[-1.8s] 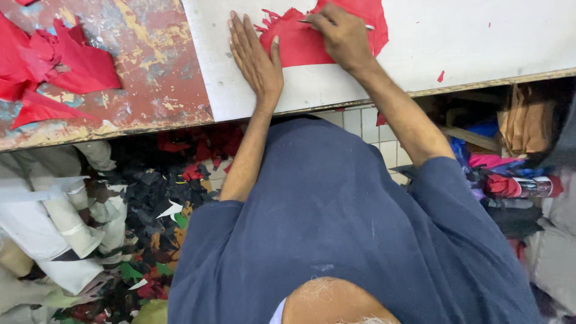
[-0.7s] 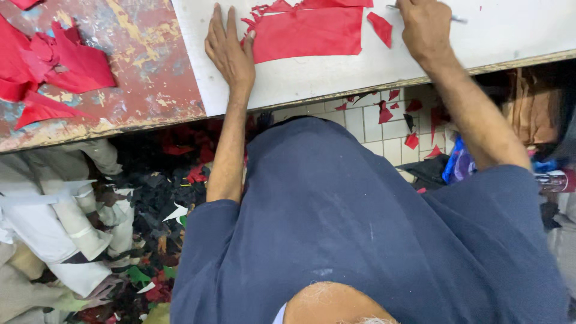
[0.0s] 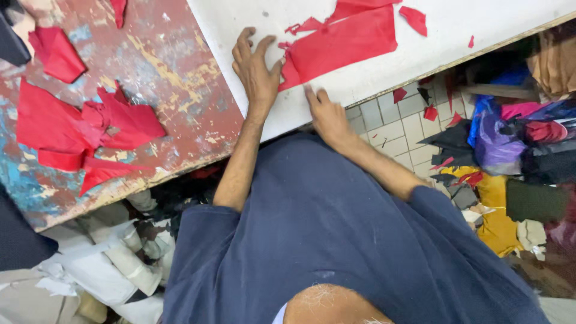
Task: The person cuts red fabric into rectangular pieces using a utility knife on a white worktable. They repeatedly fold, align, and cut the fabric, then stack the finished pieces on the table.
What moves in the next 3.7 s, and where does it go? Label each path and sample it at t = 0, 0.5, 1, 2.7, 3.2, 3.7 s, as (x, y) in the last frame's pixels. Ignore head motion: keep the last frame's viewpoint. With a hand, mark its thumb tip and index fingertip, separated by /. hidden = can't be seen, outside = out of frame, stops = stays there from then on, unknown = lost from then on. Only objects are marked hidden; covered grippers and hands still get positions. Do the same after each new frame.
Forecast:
light blue utility knife: (309, 90) outside stops
red fabric piece: (340, 45) (351, 46) outside outside outside outside
left hand: (284, 64)/(273, 41) (314, 58)/(317, 46) outside outside unknown
right hand: (318, 105)/(307, 80) (344, 23)/outside outside outside outside outside

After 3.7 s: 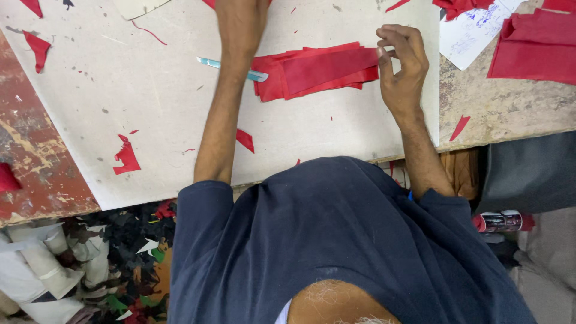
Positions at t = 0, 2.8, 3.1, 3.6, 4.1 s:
right hand: (381, 47)/(379, 32) (318, 122)/(307, 110) (255, 179)/(230, 151) (119, 74)/(58, 14) unknown

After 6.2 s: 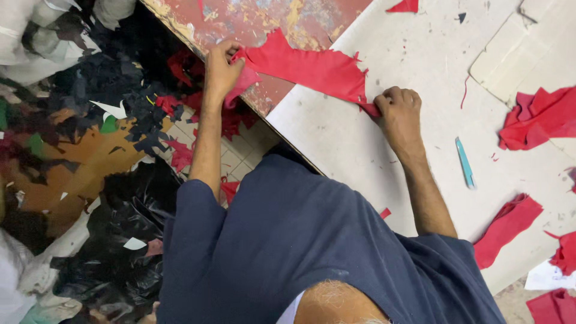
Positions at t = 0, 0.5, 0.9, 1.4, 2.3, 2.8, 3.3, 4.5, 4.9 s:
light blue utility knife: (465, 163) (465, 163) (465, 163) (465, 163) (405, 178) (377, 209) (376, 140) (345, 148) (326, 161)
long ragged red fabric strip: (304, 69) (308, 70) (321, 105) (383, 165) stops
left hand: (243, 57)/(241, 47) (268, 45)/(252, 31) (256, 42)/(252, 42) (338, 112)/(329, 109) (395, 170)/(401, 163) (415, 169)/(418, 159) (346, 131)/(341, 119) (334, 125)/(331, 120) (331, 111)/(328, 111)
right hand: (378, 108)/(377, 101) (347, 77)/(366, 69) (371, 124)/(379, 120) (419, 181)/(427, 185) (404, 184)/(406, 186) (375, 212)/(377, 213) (380, 152)/(379, 140) (346, 155)/(354, 147) (320, 172)/(329, 156)

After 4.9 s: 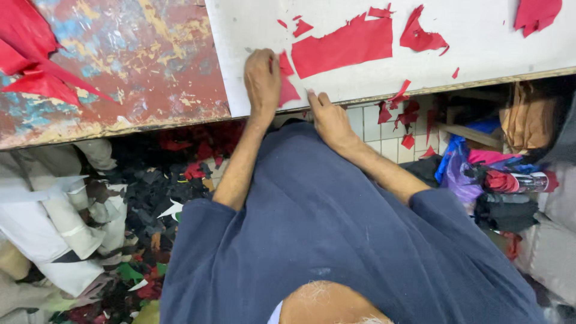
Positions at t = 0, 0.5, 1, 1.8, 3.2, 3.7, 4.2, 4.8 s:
light blue utility knife: (311, 94) (325, 35) (470, 14) outside stops
long ragged red fabric strip: (344, 47) (344, 47) (357, 45) outside hidden hidden hidden hidden
pointed pink-red fabric offcut: (286, 83) (245, 54) (245, 54) (245, 54) hidden hidden hidden hidden
curved red fabric offcut: (420, 34) (420, 34) (439, 36) (448, 45) hidden hidden hidden hidden
large irregular red fabric remnant: (27, 50) (27, 50) (27, 50) hidden hidden hidden outside (36, 37)
left hand: (271, 54)/(268, 57) (313, 54)/(296, 37) (307, 53)/(297, 51) (425, 46)/(437, 32) (224, 183)/(216, 168) unknown
right hand: (317, 106)/(310, 87) (336, 38)/(329, 31) (436, 21)/(432, 15) outside (282, 40)/outside (133, 60)/(99, 49) (57, 64)/(28, 40) (99, 76)/(65, 57)

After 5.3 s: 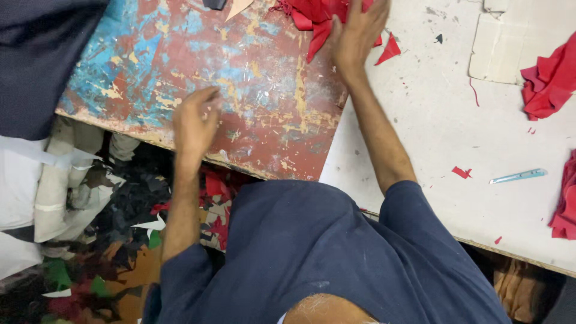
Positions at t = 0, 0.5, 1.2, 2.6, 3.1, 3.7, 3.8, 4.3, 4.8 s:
bunch of red fabric remnants: (324, 18) (361, 30) (334, 50) (363, 87) (337, 104) (329, 121) (327, 119) (322, 161) (333, 160)
crumpled red fabric remnant: hidden hidden hidden (261, 75) (226, 88) (211, 72) (221, 70) hidden hidden
triangular red fabric remnant: hidden hidden hidden (373, 58) (373, 58) (373, 58) (373, 58) (373, 58) (392, 55)
right hand: (332, 18)/outside (429, 29)/(420, 33) (322, 96)/(322, 50) (381, 109)/(376, 85) (361, 130)/(350, 107) (350, 130)/(340, 114) (346, 129)/(335, 111) (336, 166)/(341, 158) (353, 179)/(357, 175)

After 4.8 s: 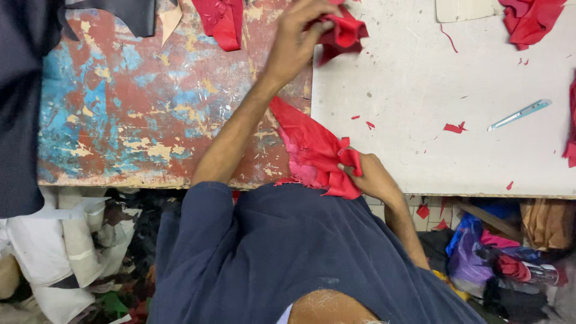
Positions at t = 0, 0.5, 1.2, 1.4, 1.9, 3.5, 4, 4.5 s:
bunch of red fabric remnants: (317, 151) (317, 147) (285, 97) (357, 33) (358, 64) hidden hidden hidden
triangular red fabric remnant: (340, 32) (255, 96) (201, 143) (271, 77) (281, 59) hidden hidden hidden
left hand: (318, 27)/(328, 17) (217, 124)/(222, 117) (189, 139)/(182, 114) (182, 126)/(177, 113) (281, 92)/(252, 54) (203, 226)/(204, 222) (209, 259)/(216, 251) (264, 281)/(269, 279)
right hand: (341, 165)/(345, 159) (337, 150)/(325, 147) (302, 70)/(295, 57) (369, 21)/outside (371, 72)/(370, 44) unknown

